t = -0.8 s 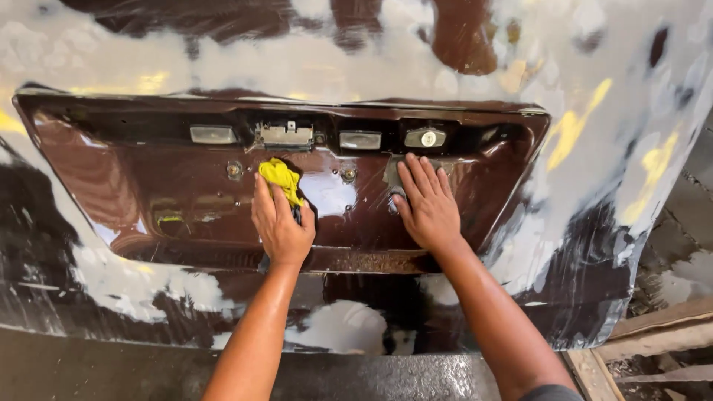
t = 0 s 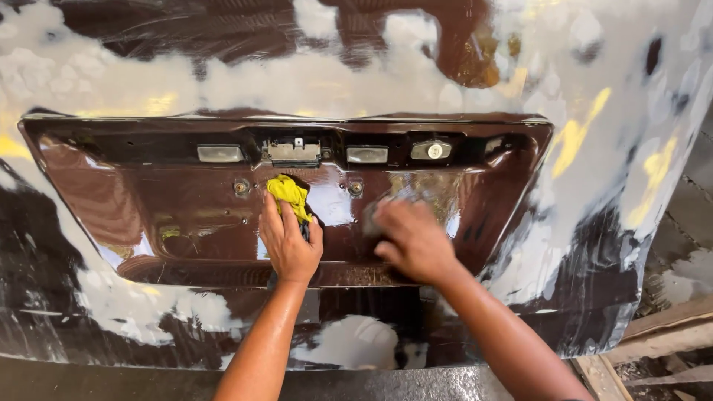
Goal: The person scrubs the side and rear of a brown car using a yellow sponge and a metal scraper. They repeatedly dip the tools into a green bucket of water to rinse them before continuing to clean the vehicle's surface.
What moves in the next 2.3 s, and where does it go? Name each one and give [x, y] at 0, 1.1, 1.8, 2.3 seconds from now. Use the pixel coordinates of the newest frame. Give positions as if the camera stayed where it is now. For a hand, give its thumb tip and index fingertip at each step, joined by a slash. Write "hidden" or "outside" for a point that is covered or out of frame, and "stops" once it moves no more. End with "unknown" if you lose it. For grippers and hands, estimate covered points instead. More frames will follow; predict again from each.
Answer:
yellow cloth sponge: [289, 197] [342, 207] [366, 205] [370, 207]
gray sandpaper piece: [379, 219] [390, 143] [409, 135] [380, 141]
left hand: [314, 218]/[284, 196] [345, 242]/[337, 210] [377, 247]/[377, 211] [385, 243]/[382, 210]
right hand: [379, 249]/[378, 215] [399, 140]/[394, 130] [404, 164]/[401, 123] [389, 149]/[380, 129]

